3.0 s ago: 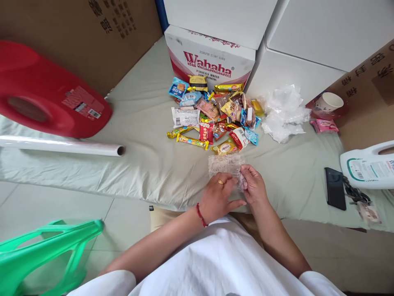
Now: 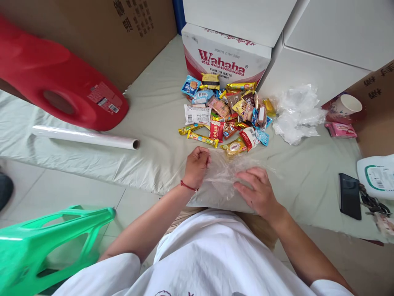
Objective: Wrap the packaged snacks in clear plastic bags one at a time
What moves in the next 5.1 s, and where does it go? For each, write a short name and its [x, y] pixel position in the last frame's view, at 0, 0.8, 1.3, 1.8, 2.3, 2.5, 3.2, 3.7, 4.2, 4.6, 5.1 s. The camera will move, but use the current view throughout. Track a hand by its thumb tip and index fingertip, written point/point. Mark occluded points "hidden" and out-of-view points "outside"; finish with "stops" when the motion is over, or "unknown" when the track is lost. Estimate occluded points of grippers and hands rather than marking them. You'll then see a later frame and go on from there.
clear plastic wrap sheet: [224, 173] [210, 186] [220, 180] [229, 183] [239, 184] [236, 185] [238, 179] [227, 185] stops
brown snack packet: [230, 129] [230, 129] [230, 129] [230, 129] [230, 129] [230, 129] [230, 129] [228, 132] [236, 126] [223, 168] [211, 165]
dark red snack packet: [241, 126] [241, 126] [241, 126] [241, 126] [241, 126] [241, 126] [241, 126] [241, 126] [241, 126] [241, 126] [231, 126]
left hand: [210, 151]/[208, 154] [179, 185]/[178, 174] [199, 160]/[201, 162] [202, 180]/[205, 177] [218, 174]/[217, 160] [215, 182]/[207, 165] [215, 165]/[216, 151] [216, 166]/[216, 152] [217, 165]/[216, 151] [213, 161]/[216, 149] [213, 162]/[216, 150]
right hand: [239, 186]/[233, 188] [227, 170]/[225, 167] [242, 168]/[241, 167] [255, 177]/[254, 179] [255, 190]/[258, 171] [257, 169]/[253, 171] [265, 147]/[263, 147] [230, 129]/[232, 131] [240, 137]/[240, 129] [236, 182]/[225, 175] [230, 129]/[232, 125]

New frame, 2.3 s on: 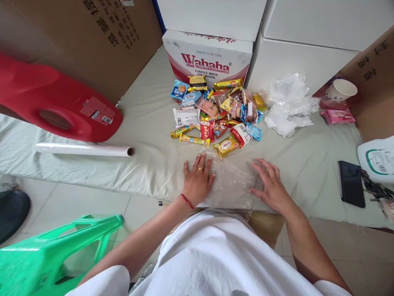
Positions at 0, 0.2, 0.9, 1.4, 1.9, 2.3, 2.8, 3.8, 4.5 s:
clear plastic wrap sheet: [231, 181] [227, 182] [229, 176] [217, 183] stops
brown snack packet: [220, 127] [220, 127] [220, 127] [218, 130] [219, 124] [208, 166] [189, 164] stops
dark red snack packet: [232, 123] [232, 123] [232, 123] [232, 123] [232, 123] [232, 123] [223, 124] [220, 172] [221, 174]
left hand: [212, 173]/[211, 160] [209, 181]/[201, 165] [209, 164]/[209, 151] [209, 165]/[209, 151] [210, 165]/[209, 151] [206, 161]/[209, 149] [206, 161]/[209, 150] [204, 160]/[205, 148] [198, 157]/[200, 147]
right hand: [249, 186]/[251, 166] [249, 164]/[246, 167] [257, 142]/[256, 142] [221, 128]/[224, 129] [229, 134]/[229, 126] [230, 179]/[219, 173] [221, 127]/[223, 123] [224, 178]/[218, 164] [218, 140]/[213, 134]

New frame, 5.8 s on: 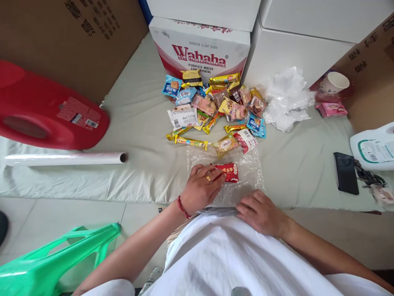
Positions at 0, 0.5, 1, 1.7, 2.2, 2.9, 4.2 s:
clear plastic wrap sheet: [229, 183] [224, 182] [210, 174] [218, 166] [225, 170] [220, 172] [225, 176]
red snack packet with white lettering: [227, 172] [228, 172] [220, 172] [219, 171] [225, 174] [224, 178] [219, 173]
left hand: [219, 183]/[227, 178] [219, 182]/[229, 179] [190, 176]/[203, 166] [207, 187]/[216, 181] [220, 172]/[223, 170] [219, 173]/[219, 174] [215, 170]/[221, 180]
right hand: [240, 210]/[236, 205] [243, 187]/[236, 186] [225, 162]/[226, 166] [224, 164]/[226, 168] [232, 146]/[232, 142] [224, 176]/[215, 170] [218, 198]/[207, 189]

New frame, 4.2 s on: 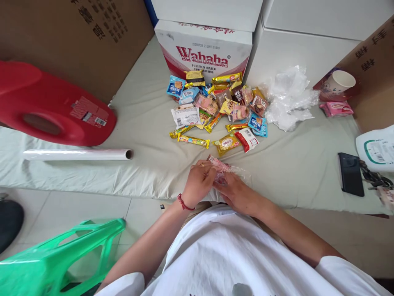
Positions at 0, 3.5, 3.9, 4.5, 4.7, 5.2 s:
clear plastic wrap sheet: [227, 174] [325, 98] stops
clear plastic wrap sheet: hidden [306, 119] [304, 121] [243, 176] [236, 170] [239, 167]
red snack packet with white lettering: [220, 171] [325, 98] stops
left hand: [216, 168]/[223, 178] [183, 178]/[187, 176] [183, 177]/[186, 176] [238, 180]/[238, 174] [234, 170]/[236, 171] [241, 177]/[237, 172]
right hand: [220, 195]/[208, 187] [311, 118]/[313, 118] [310, 121]/[311, 119] [247, 167]/[247, 176] [245, 169]/[241, 170] [241, 171]/[243, 177]

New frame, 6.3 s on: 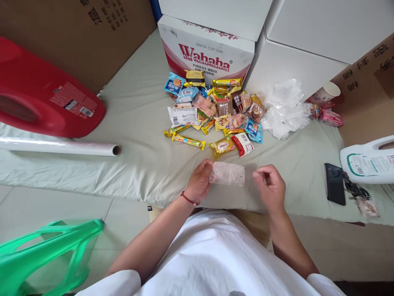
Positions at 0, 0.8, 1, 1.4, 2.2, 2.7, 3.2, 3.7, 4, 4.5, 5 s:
clear plastic wrap sheet: [227, 173] [226, 174] [228, 169] [227, 167] [224, 174] [220, 184] [218, 185] [226, 178] [227, 182] [227, 184] [222, 191]
left hand: [217, 161]/[213, 168] [216, 168]/[213, 174] [207, 166]/[203, 171] [198, 167]/[194, 170] [207, 156]/[198, 166] [195, 171]/[189, 178] [197, 170]/[195, 168] [215, 166]/[213, 168] [225, 177]/[224, 180] [226, 175]/[223, 173] [227, 162]/[225, 165]
right hand: [248, 175]/[250, 174] [235, 170]/[237, 172] [251, 165]/[252, 168] [254, 169]/[255, 169] [257, 167]/[259, 170] [255, 169]/[253, 169] [248, 174]/[251, 176] [260, 164]/[260, 166] [231, 171]/[229, 173] [230, 172]/[230, 176] [230, 179]/[231, 183]

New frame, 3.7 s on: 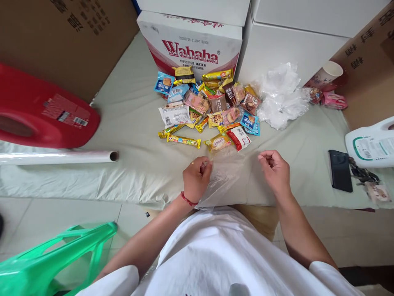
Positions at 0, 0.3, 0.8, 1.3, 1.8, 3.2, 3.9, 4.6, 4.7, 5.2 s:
clear plastic wrap sheet: [224, 174] [224, 178] [224, 180] [220, 188] [218, 187] [218, 187] [220, 178] [211, 179] [214, 178] [217, 179]
left hand: [211, 163]/[210, 165] [222, 174]/[222, 176] [222, 171]/[219, 170] [222, 158]/[221, 161] [222, 162]/[221, 165] [221, 161]/[219, 164] [205, 156]/[204, 161] [189, 156]/[192, 166] [185, 152]/[187, 164] [193, 152]/[197, 164]
right hand: [257, 158]/[258, 159] [226, 167]/[226, 169] [225, 168]/[227, 171] [227, 175]/[229, 179] [224, 178]/[224, 181] [222, 166]/[219, 167] [226, 165]/[230, 167] [233, 169]/[239, 172] [247, 162]/[251, 163] [232, 171]/[234, 172]

